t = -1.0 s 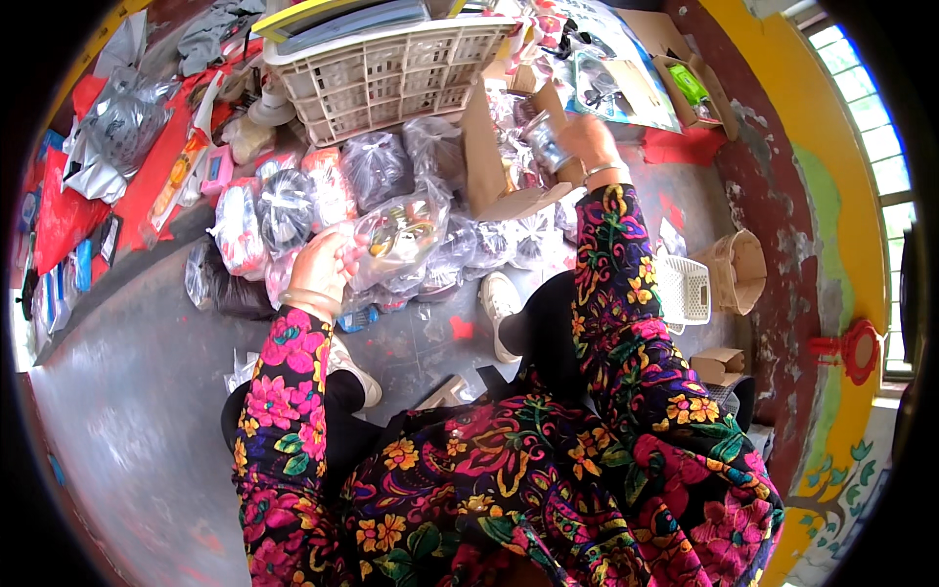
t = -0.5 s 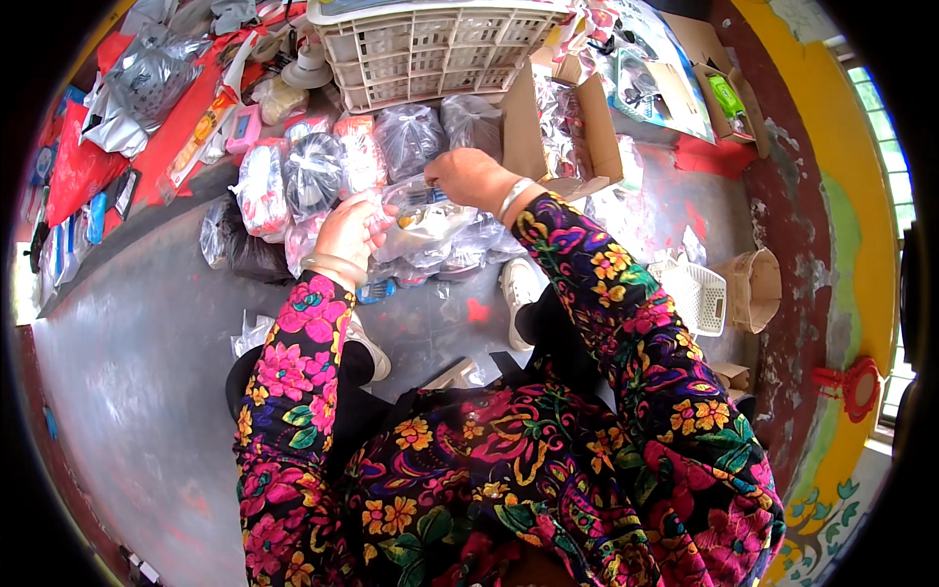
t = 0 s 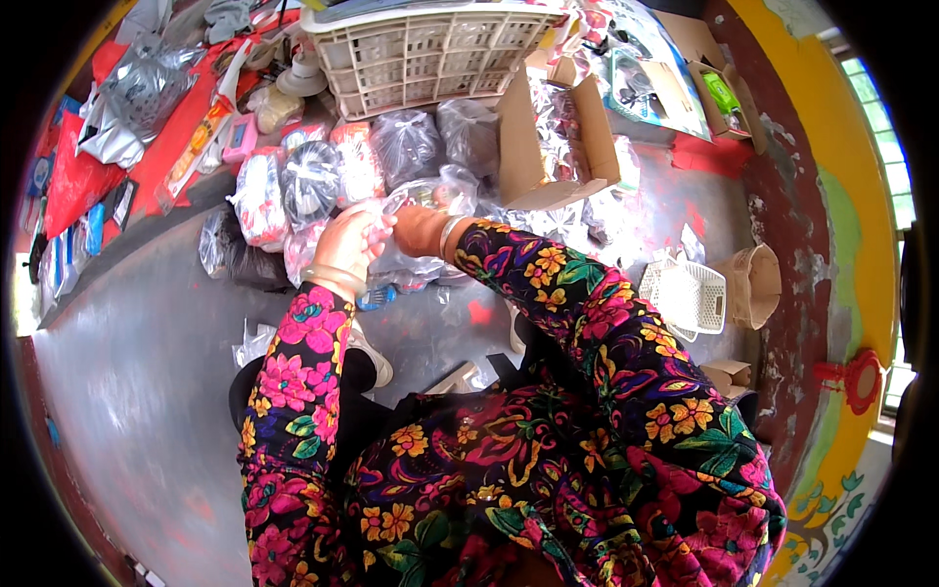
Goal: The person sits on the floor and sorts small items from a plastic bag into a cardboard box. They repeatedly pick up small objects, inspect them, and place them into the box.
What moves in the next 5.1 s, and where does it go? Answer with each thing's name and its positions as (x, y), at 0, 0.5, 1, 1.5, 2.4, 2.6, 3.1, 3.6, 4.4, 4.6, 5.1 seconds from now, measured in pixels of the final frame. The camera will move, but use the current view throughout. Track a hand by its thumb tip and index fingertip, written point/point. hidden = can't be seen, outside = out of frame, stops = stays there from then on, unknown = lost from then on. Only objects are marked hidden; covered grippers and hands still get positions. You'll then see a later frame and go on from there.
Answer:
clear plastic bag of small packets: (425, 217) (427, 220) (424, 221) (420, 223) (422, 223) (421, 222) (403, 194) (413, 220) (430, 209) stops
small clear packet with dark item: hidden hidden (536, 127) (555, 89) (426, 202) (419, 204) hidden hidden hidden hidden hidden
left hand: (368, 211)/(376, 205) (363, 213)/(371, 204) (365, 212)/(375, 205) (366, 212)/(374, 204) (368, 213)/(375, 203) (367, 210)/(375, 200) (326, 190)/(336, 181) (356, 203)/(362, 201) (359, 211)/(366, 204) stops
right hand: (401, 238)/(403, 237) (539, 96)/(542, 94) (530, 121)/(541, 120) (563, 87)/(563, 90) (449, 170)/(468, 159) (452, 180)/(469, 173) (470, 138)/(468, 144) (452, 181)/(451, 186) (558, 105)/(565, 108) (534, 106)/(553, 108) (556, 92)/(558, 93)

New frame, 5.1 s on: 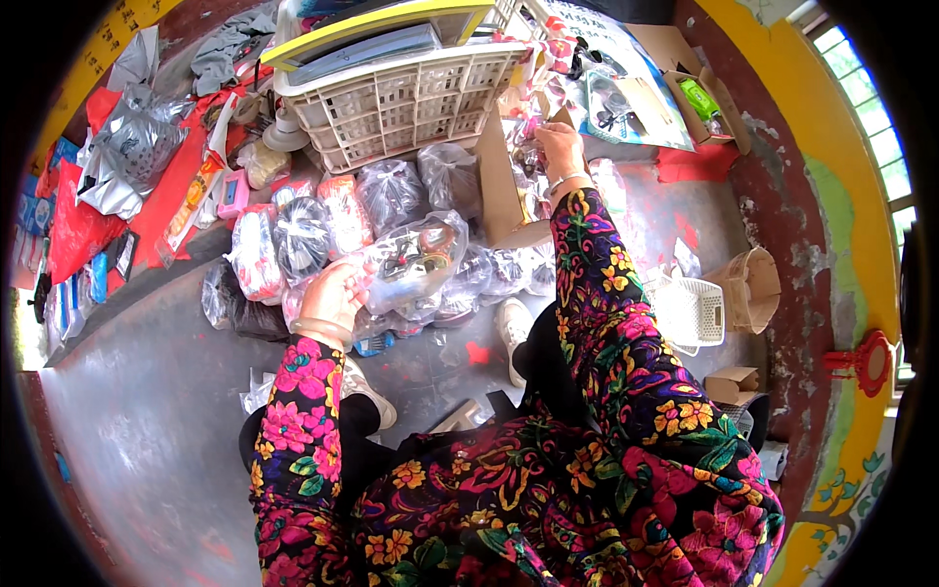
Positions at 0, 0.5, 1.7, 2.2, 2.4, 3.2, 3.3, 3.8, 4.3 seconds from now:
small clear packet with red trim: (522, 126) (537, 138) (400, 253) hidden hidden hidden hidden hidden hidden
small clear packet with black item: hidden hidden hidden (534, 147) (527, 150) (419, 224) (405, 250) hidden hidden
right hand: (532, 127)/(534, 128) (560, 134)/(556, 132) (436, 227)/(432, 223) (545, 148)/(561, 142) (525, 160)/(545, 158) (443, 211)/(428, 210) (429, 232)/(415, 232) (420, 233)/(421, 228) (501, 156)/(495, 153)

